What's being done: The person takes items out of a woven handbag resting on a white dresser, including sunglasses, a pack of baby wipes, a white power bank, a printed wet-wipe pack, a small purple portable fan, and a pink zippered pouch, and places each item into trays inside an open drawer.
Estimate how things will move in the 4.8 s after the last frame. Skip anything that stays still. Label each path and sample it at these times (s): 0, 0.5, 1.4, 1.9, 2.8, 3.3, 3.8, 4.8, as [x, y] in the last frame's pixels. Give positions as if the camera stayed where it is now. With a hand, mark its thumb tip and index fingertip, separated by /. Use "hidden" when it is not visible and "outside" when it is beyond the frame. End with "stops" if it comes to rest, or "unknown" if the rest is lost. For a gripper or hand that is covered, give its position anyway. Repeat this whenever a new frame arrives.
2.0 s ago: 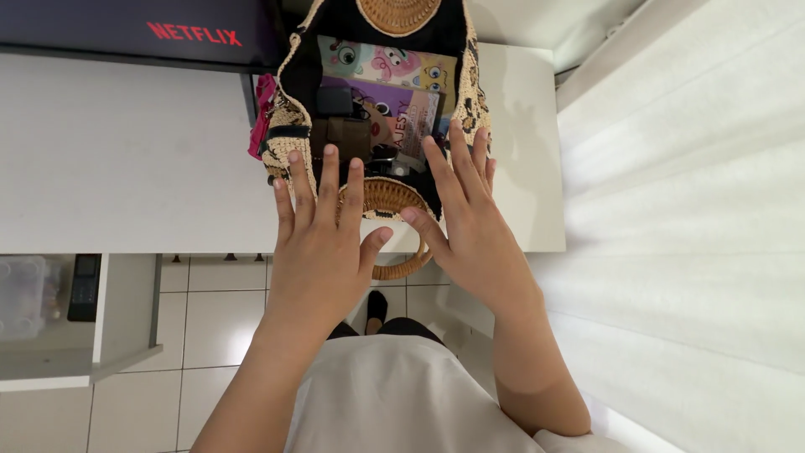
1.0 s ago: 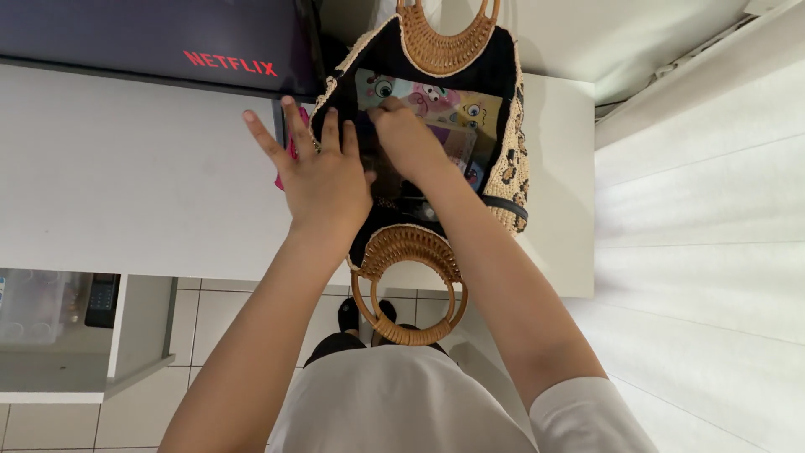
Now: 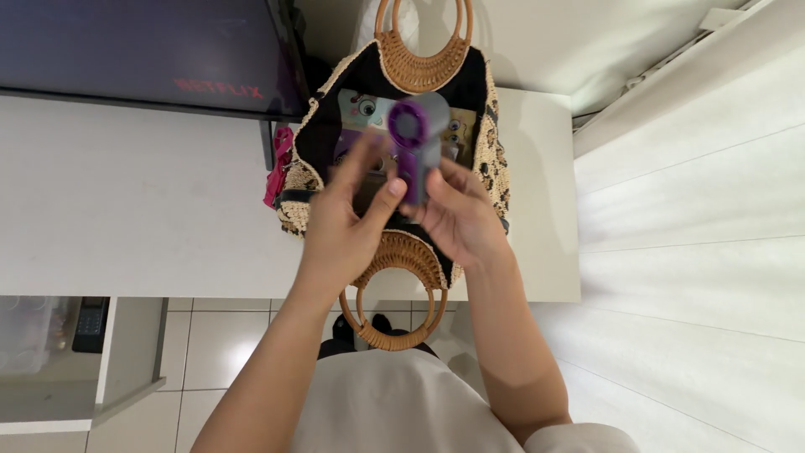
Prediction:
small purple portable fan: [413, 148] [430, 202] [333, 258] outside outside outside outside outside
left hand: [400, 186]/[370, 128] [421, 223]/[419, 179] [327, 285]/[319, 226] outside outside outside outside outside
right hand: [438, 173]/[409, 159] [454, 219]/[407, 218] [348, 322]/[353, 228] outside/[84, 447] outside outside outside outside

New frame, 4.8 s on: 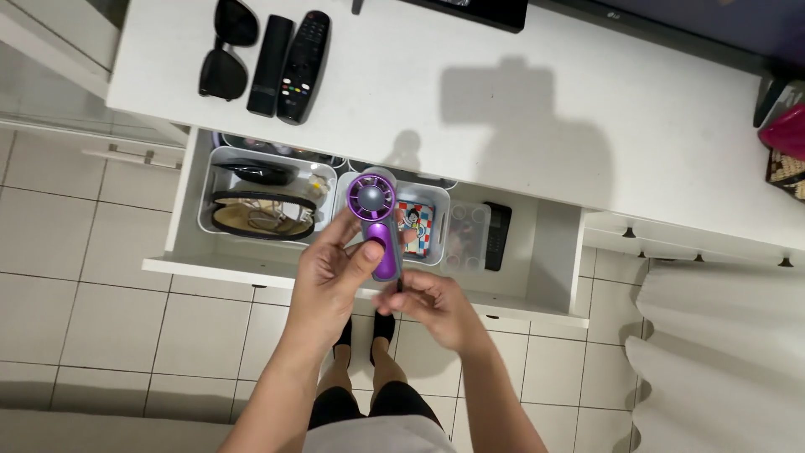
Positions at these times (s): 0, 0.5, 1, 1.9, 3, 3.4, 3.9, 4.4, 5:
small purple portable fan: [377, 224] [418, 204] [418, 202] [412, 222] [418, 219] [429, 244] stops
left hand: [381, 247]/[376, 195] [430, 215]/[401, 171] [428, 208]/[409, 187] [391, 220]/[391, 219] [394, 212]/[392, 213] [430, 236]/[412, 188] [493, 327]/[478, 231] [555, 414]/[574, 308] outside
right hand: [394, 300]/[384, 275] [460, 171]/[452, 167] [433, 221]/[420, 199] [418, 236]/[415, 214] [428, 223]/[420, 205] [451, 239]/[465, 202] [521, 331]/[582, 255] [571, 442]/[667, 356] outside

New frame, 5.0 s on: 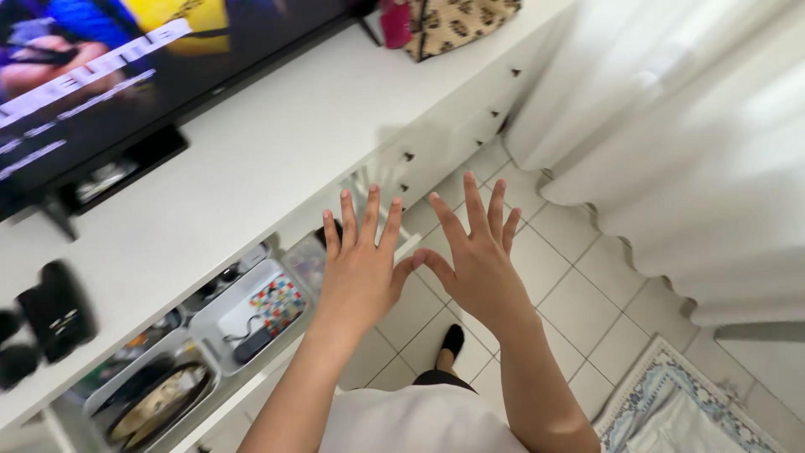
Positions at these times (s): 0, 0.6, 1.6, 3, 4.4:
pink zippered pouch: [395, 21] [395, 21] [395, 21] outside [447, 7]
woven leopard-print handbag: [459, 21] [459, 21] [459, 21] outside outside
left hand: [421, 257]/[396, 200] [621, 184]/[612, 127] outside outside outside
right hand: [414, 256]/[433, 197] [623, 178]/[652, 135] outside outside outside

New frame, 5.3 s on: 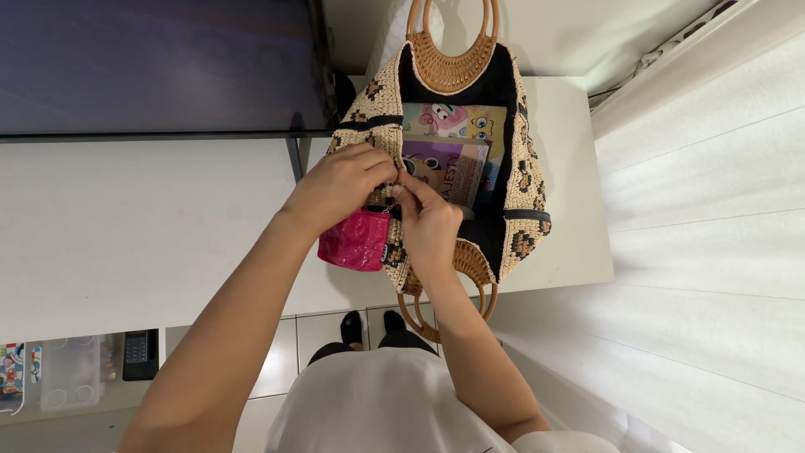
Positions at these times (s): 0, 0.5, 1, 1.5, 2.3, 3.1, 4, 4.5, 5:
pink zippered pouch: [353, 240] [359, 237] [366, 246] [426, 249] [413, 290] outside outside hidden hidden
left hand: [378, 184]/[388, 176] [356, 237]/[339, 180] [325, 232]/[337, 224] [383, 216]/[398, 216] [357, 250]/[374, 236] outside outside unknown
right hand: [401, 188]/[404, 174] [407, 184]/[409, 164] [419, 171]/[412, 153] [469, 218]/[444, 215] [461, 241]/[437, 231] outside outside outside outside

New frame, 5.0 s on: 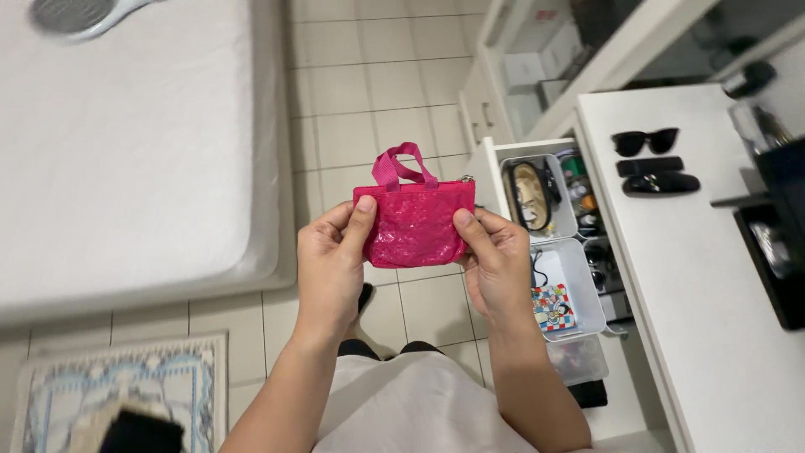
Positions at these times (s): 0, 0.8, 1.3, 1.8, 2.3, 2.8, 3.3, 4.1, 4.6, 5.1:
pink zippered pouch: [414, 224] [522, 184] [567, 243] [585, 248] [585, 240] [599, 263] [551, 314] [526, 311] stops
left hand: [367, 198]/[391, 202] [516, 138]/[524, 157] [572, 207]/[575, 220] [583, 224]/[585, 233] [606, 194]/[619, 180] [601, 248]/[615, 254] [558, 301]/[554, 306] [512, 331]/[525, 310] [511, 335]/[526, 311] [512, 337]/[528, 318]
right hand: [465, 214]/[448, 210] [552, 217]/[551, 210] [597, 269]/[607, 265] [602, 263]/[636, 273] [603, 255]/[606, 253] [616, 282]/[614, 280] [570, 323]/[564, 322] [535, 316]/[533, 317] [535, 322]/[539, 328] [530, 322]/[541, 321]

